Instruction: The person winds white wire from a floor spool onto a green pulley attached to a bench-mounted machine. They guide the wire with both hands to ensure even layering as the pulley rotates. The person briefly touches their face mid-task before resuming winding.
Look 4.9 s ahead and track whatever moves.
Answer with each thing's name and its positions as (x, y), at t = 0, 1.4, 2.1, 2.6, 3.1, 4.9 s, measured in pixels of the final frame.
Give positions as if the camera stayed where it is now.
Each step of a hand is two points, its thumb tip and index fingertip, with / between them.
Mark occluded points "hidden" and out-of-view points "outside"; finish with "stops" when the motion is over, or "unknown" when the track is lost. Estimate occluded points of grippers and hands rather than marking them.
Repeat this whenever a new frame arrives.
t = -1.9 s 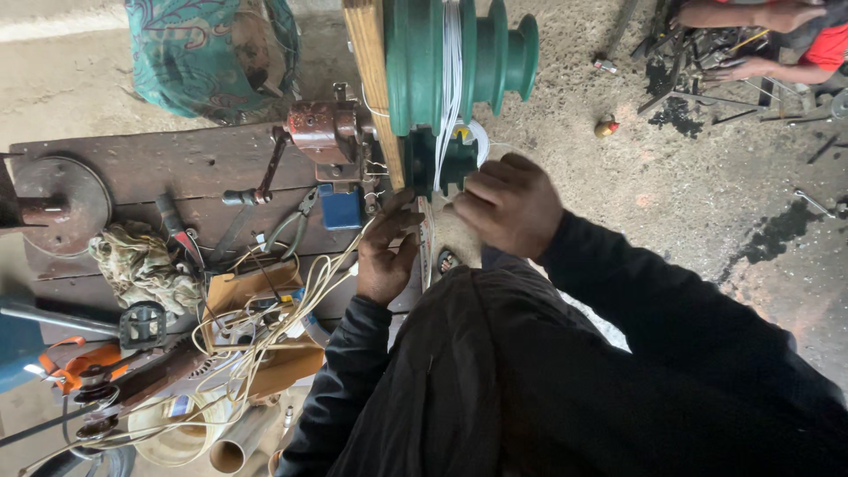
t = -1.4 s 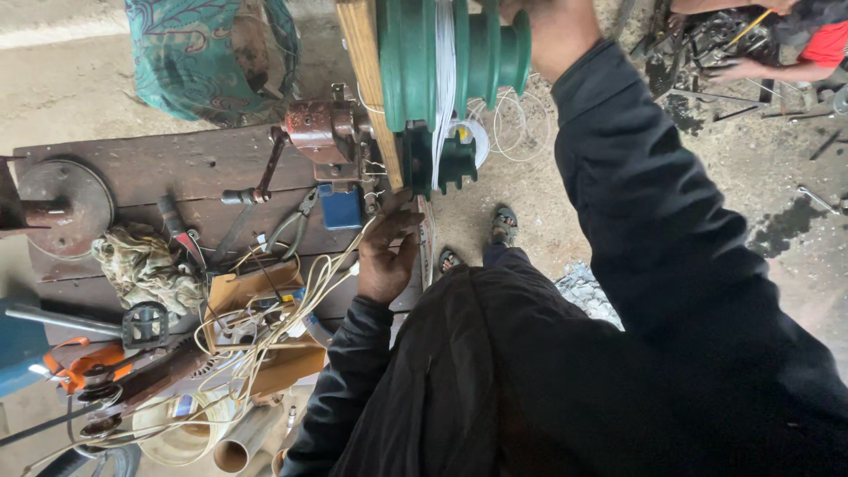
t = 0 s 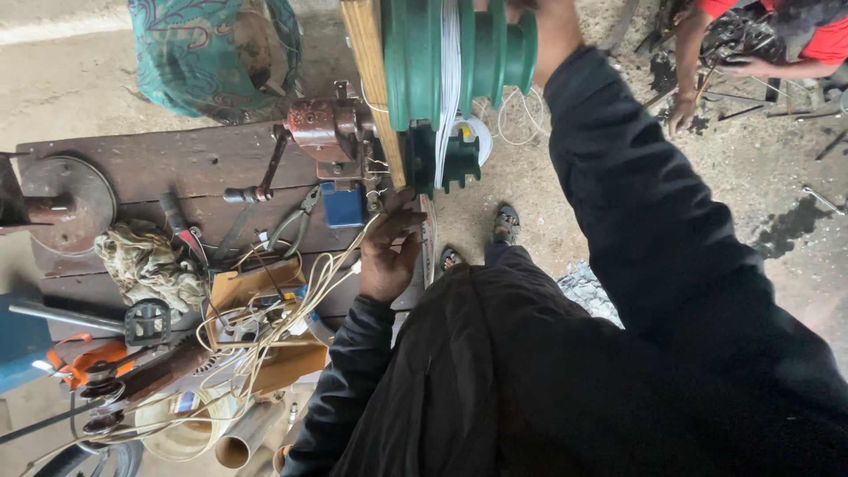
right hand: (475, 41)/(478, 23) (481, 36)/(476, 35) (456, 215)/(472, 206) unknown

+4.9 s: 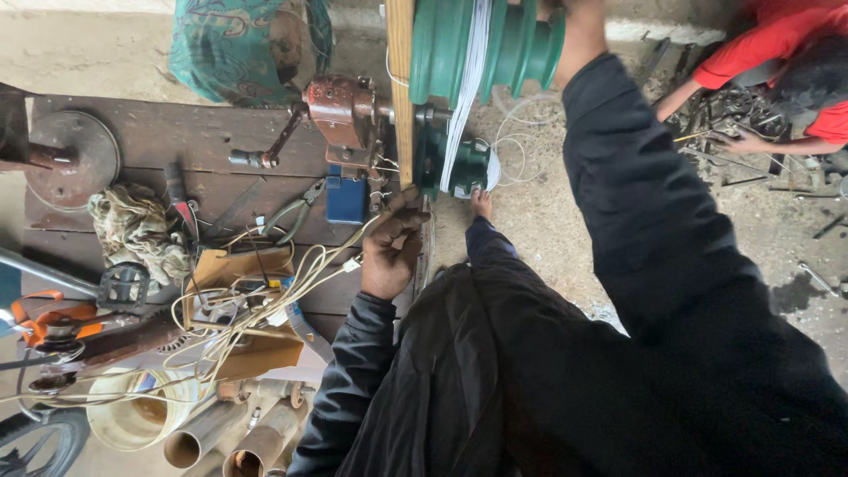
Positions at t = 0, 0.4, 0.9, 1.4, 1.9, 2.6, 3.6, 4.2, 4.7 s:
white wire: (470, 82) (470, 86) (470, 74) (471, 85) (470, 82) (471, 89) (500, 86) (482, 74) (493, 88)
right hand: (523, 9)/(519, 11) (451, 188)/(453, 187) (472, 169)/(502, 155) (472, 139)/(477, 149) (457, 198)/(478, 197) (466, 150)/(463, 143) (484, 102)/(488, 101) (452, 198)/(497, 185) (497, 56)/(499, 47)

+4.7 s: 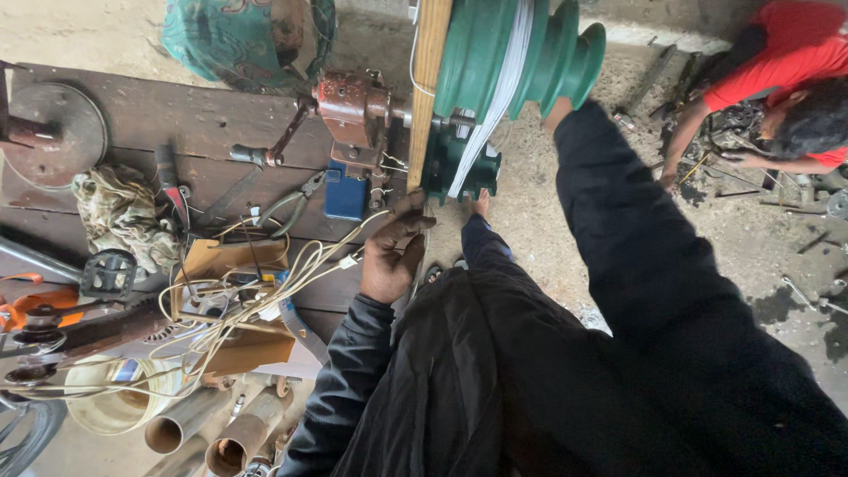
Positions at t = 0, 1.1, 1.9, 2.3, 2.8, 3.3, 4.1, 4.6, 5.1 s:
white wire: (505, 90) (494, 91) (503, 85) (493, 97) (499, 93) (494, 91) (484, 85) (494, 84) hidden
right hand: (511, 57)/(514, 48) (517, 49)/(519, 44) (518, 170)/(567, 150) (510, 86)/(510, 75) (453, 250)/(460, 244) (531, 55)/(528, 36) (458, 154)/(459, 144) (461, 241)/(470, 237) unknown

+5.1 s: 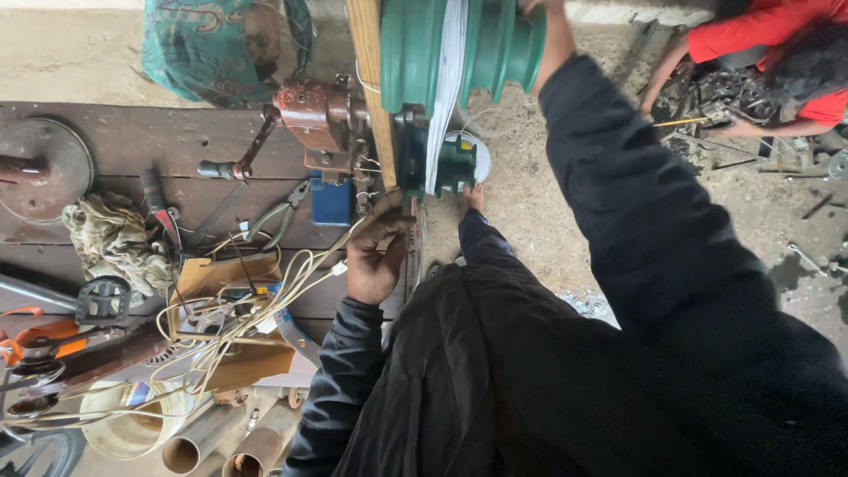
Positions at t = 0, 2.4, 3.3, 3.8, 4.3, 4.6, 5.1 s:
white wire: hidden hidden (462, 95) (460, 87) (470, 95) (466, 95) (454, 80)

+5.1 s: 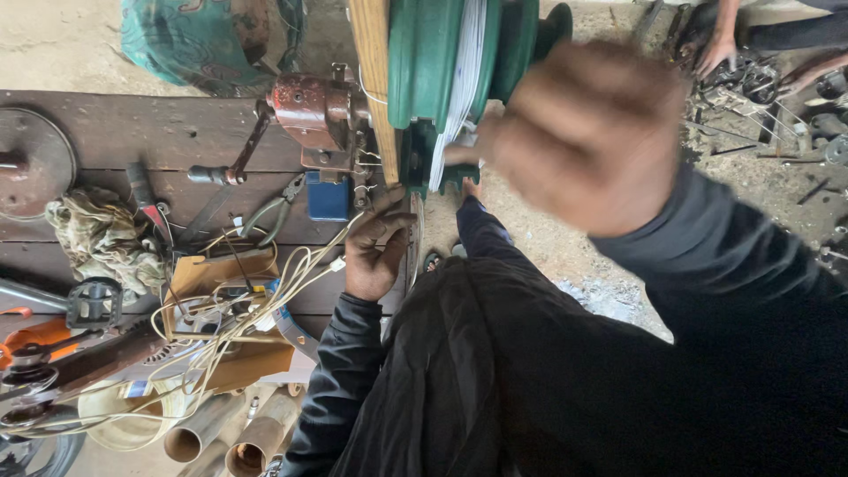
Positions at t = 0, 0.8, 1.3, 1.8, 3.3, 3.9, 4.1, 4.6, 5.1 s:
right hand: (468, 161)/(499, 128) (449, 185)/(446, 181) (464, 161)/(520, 136) (484, 37)/(484, 30) (491, 44)/(479, 43) (450, 215)/(463, 213) (500, 93)/(525, 62) (458, 158)/(454, 151) (452, 140)/(456, 136)

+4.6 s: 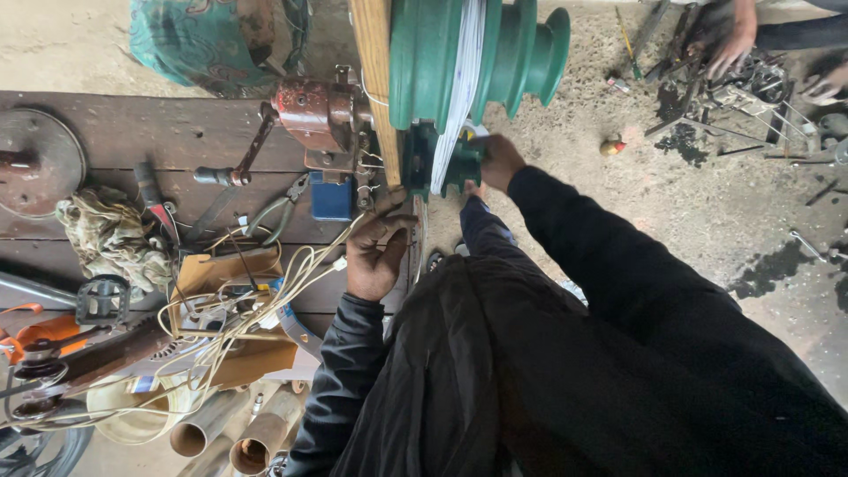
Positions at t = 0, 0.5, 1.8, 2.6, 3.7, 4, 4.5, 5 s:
white wire: (465, 80) (454, 84) (470, 78) (463, 77) (493, 68) (485, 50) (443, 79) (418, 63)
left hand: (400, 235)/(413, 221) (403, 233)/(415, 218) (401, 231)/(413, 221) (404, 229)/(404, 205) (450, 186)/(453, 166) (455, 197)/(450, 169) (437, 168)/(447, 155) (428, 155)/(441, 146)
right hand: (462, 159)/(458, 152) (456, 141)/(460, 137) (465, 81)/(458, 71) (466, 228)/(473, 220) (531, 63)/(519, 1) (528, 76)/(514, 13) outside (437, 106)/(436, 109)

